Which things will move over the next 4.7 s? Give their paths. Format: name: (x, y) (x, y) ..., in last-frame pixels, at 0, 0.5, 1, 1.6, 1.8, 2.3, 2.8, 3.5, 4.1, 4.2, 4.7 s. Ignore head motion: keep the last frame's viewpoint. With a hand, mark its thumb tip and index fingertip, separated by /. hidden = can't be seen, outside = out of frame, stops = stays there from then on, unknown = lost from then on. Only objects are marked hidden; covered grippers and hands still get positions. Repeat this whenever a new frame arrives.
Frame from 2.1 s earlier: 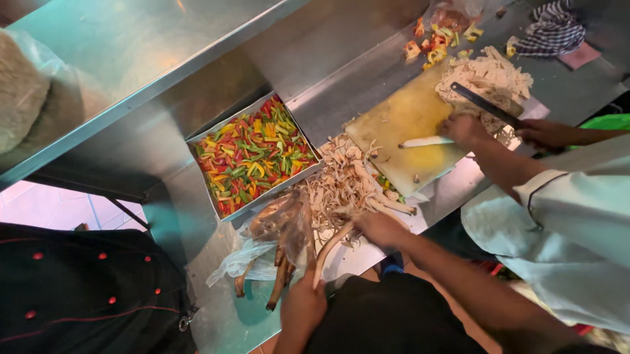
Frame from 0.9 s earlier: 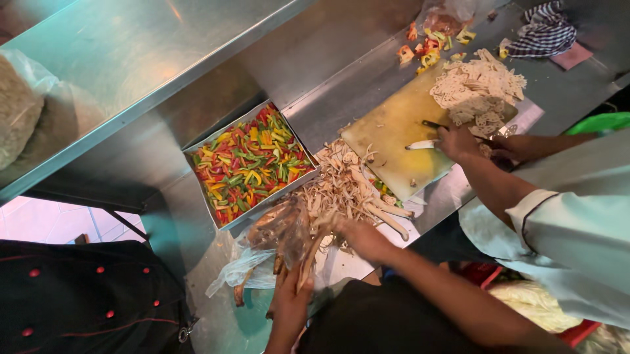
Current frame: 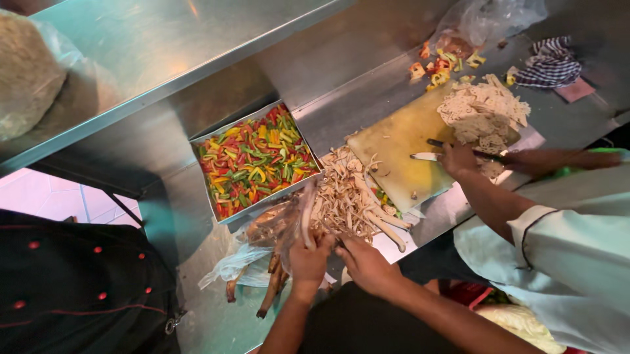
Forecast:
long curved pale root: (308, 236) (316, 235) (312, 230) (314, 239) (318, 248) (313, 259) (313, 264) (291, 273) (307, 269) stops
metal vegetable peeler: (338, 242) (349, 230) (341, 236) (354, 220) (344, 228) (357, 202) (318, 258) (348, 220) (317, 254) (317, 250) (317, 259)
left hand: (329, 236)/(325, 233) (329, 235)/(324, 232) (327, 228)/(324, 229) (328, 246)/(321, 235) (330, 250)/(327, 245) (321, 269)/(325, 254) (323, 266)/(321, 261) (301, 284)/(290, 259) (316, 273)/(317, 259) (315, 279)/(315, 260) (318, 275)/(315, 257)
right hand: (338, 251)/(337, 235) (347, 239)/(348, 228) (341, 246)/(338, 230) (361, 231)/(362, 221) (346, 240)/(352, 244) (358, 207)/(365, 213) (325, 260)/(334, 258) (350, 222)/(355, 229) (322, 261)/(330, 257) (330, 253)/(332, 253) (325, 267)/(333, 264)

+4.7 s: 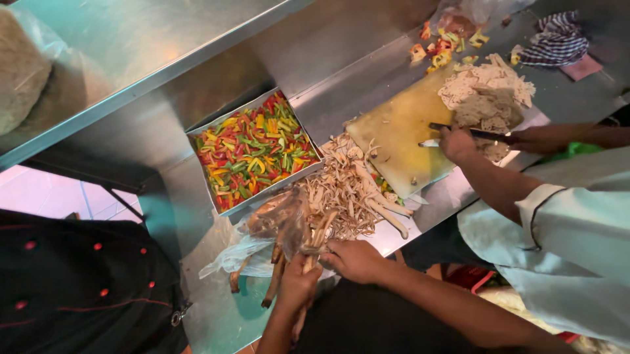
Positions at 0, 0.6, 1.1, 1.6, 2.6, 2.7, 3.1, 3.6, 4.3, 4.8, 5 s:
long curved pale root: (308, 265) (307, 263) (311, 259) (320, 266) (312, 267) (311, 276) (285, 252) (304, 229) (310, 239) (322, 244) (326, 249)
metal vegetable peeler: (317, 252) (325, 241) (343, 215) (349, 216) (323, 254) (338, 231) (341, 224) (334, 230) (341, 204) (344, 227) (330, 244)
left hand: (319, 267)/(315, 250) (316, 270)/(306, 250) (317, 267)/(309, 254) (320, 282)/(315, 270) (314, 279)/(309, 258) (313, 286)/(308, 263) (305, 260)/(296, 253) (323, 228)/(318, 222) (324, 238)/(318, 234) (328, 248)/(331, 241) (333, 251)/(337, 248)
right hand: (325, 259)/(333, 256) (334, 246)/(337, 241) (351, 217)/(357, 223) (355, 219)/(361, 227) (330, 259)/(336, 257) (341, 229)/(347, 238) (341, 234)/(350, 229) (338, 242)/(332, 223) (350, 215)/(350, 206) (342, 237)/(348, 236) (338, 253)/(344, 248)

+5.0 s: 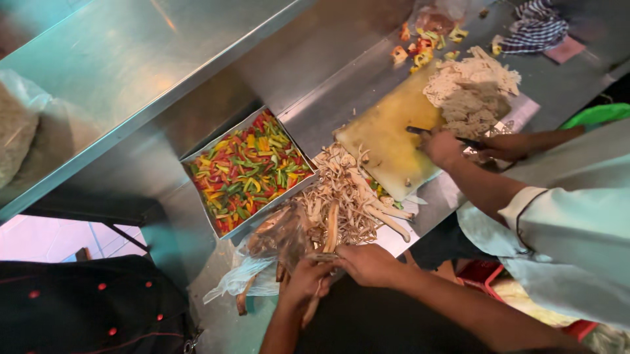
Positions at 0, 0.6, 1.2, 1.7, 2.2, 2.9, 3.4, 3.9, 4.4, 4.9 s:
long curved pale root: (326, 262) (319, 274) (316, 276) (323, 282) (322, 281) (313, 273) (316, 281) (319, 280) (316, 275) (296, 253)
metal vegetable peeler: (329, 257) (352, 219) (347, 226) (336, 218) (338, 230) (333, 254) (331, 226) (331, 235) (332, 235) (334, 244)
left hand: (332, 263)/(336, 260) (323, 292)/(323, 268) (314, 285)/(320, 274) (322, 296)/(327, 283) (321, 297)/(320, 280) (321, 281)/(323, 265) (324, 287)/(327, 268) (325, 286)/(327, 266) (322, 284)/(324, 264) (313, 250)/(307, 244)
right hand: (338, 265)/(344, 259) (355, 223)/(357, 227) (345, 231)/(352, 236) (343, 228)/(349, 230) (344, 232)/(348, 244) (335, 263)/(323, 251) (334, 234)/(341, 231) (336, 244)/(345, 239) (338, 243)/(349, 240) (342, 254)/(334, 233)

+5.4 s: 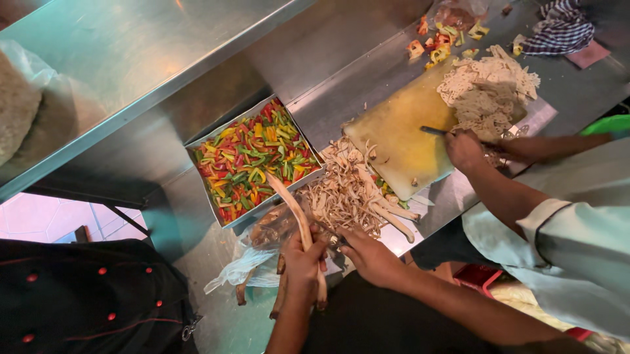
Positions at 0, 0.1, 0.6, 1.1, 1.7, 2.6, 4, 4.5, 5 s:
long curved pale root: (307, 237) (308, 236) (317, 247) (318, 264) (316, 276) (295, 274) (371, 198) (375, 154) (408, 137)
metal vegetable peeler: (335, 235) (339, 232) (349, 229) (331, 235) (366, 194) (358, 196) (411, 247) (416, 248) (364, 241)
left hand: (325, 238)/(318, 230) (326, 239)/(321, 230) (331, 253)/(329, 241) (332, 274)/(331, 261) (315, 293)/(319, 282) (301, 287)/(293, 274) (371, 191)/(372, 189) (386, 177)/(374, 170) (262, 272)/(254, 265)
right hand: (343, 249)/(339, 228) (343, 247)/(341, 235) (350, 240)/(350, 238) (340, 246)/(348, 240) (364, 203)/(371, 208) (356, 210)/(365, 208) (400, 252)/(404, 249) (408, 259)/(415, 263) (359, 253)/(371, 253)

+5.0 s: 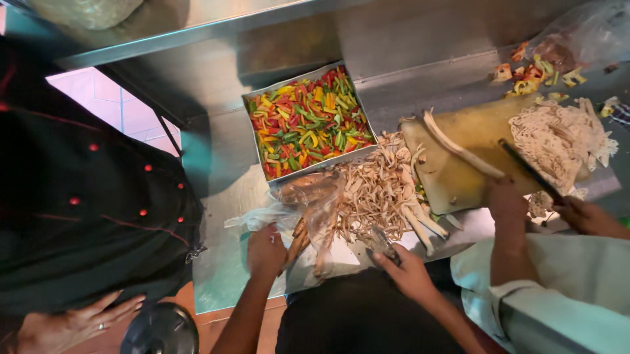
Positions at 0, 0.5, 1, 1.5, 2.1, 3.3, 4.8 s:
metal vegetable peeler: (386, 247) (378, 246) (380, 228) (378, 201) (343, 250) (364, 237) (363, 234)
long brown root: (270, 234) (276, 233) (286, 241) (337, 240) (340, 247) (329, 265) (321, 271)
left hand: (277, 235)/(272, 226) (277, 241)/(270, 237) (263, 267)/(260, 250) (344, 252)/(343, 246) (344, 265)/(343, 256) (331, 280)/(332, 268) (320, 289)/(326, 275)
right hand: (377, 256)/(388, 261) (370, 257)/(374, 254) (371, 239)/(369, 238) (368, 210)/(382, 206) (353, 256)/(362, 255) (365, 244)/(373, 244) (364, 243)/(372, 245)

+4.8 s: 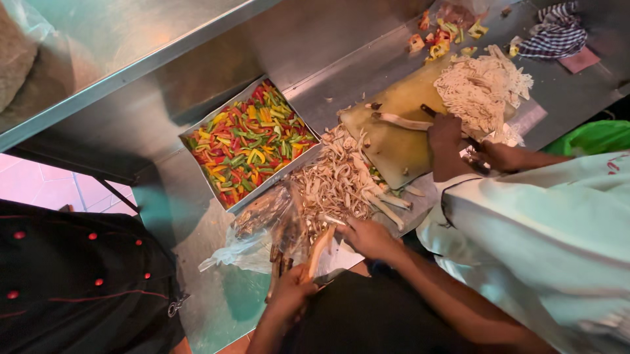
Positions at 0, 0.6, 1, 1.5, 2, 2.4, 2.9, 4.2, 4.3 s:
metal vegetable peeler: (338, 222) (322, 244) (344, 211) (338, 226) (350, 213) (347, 215) (324, 241) (346, 204) (350, 217)
long brown root: (309, 271) (310, 254) (319, 267) (293, 232) (305, 226) (318, 234) (318, 252) (306, 252) (309, 250)
left hand: (314, 288)/(317, 273) (320, 264)/(316, 252) (328, 278)/(325, 268) (316, 234)/(311, 228) (328, 230)/(317, 228) (331, 240)/(326, 232) (325, 264)/(323, 250) (317, 259)/(313, 250) (319, 256)/(316, 246)
right hand: (340, 229)/(350, 229) (329, 247)/(334, 255) (347, 215)/(352, 217) (342, 233)/(343, 220) (354, 221)/(358, 223) (351, 226)/(354, 228) (334, 247)/(342, 244) (350, 218)/(360, 220) (350, 220)/(359, 222)

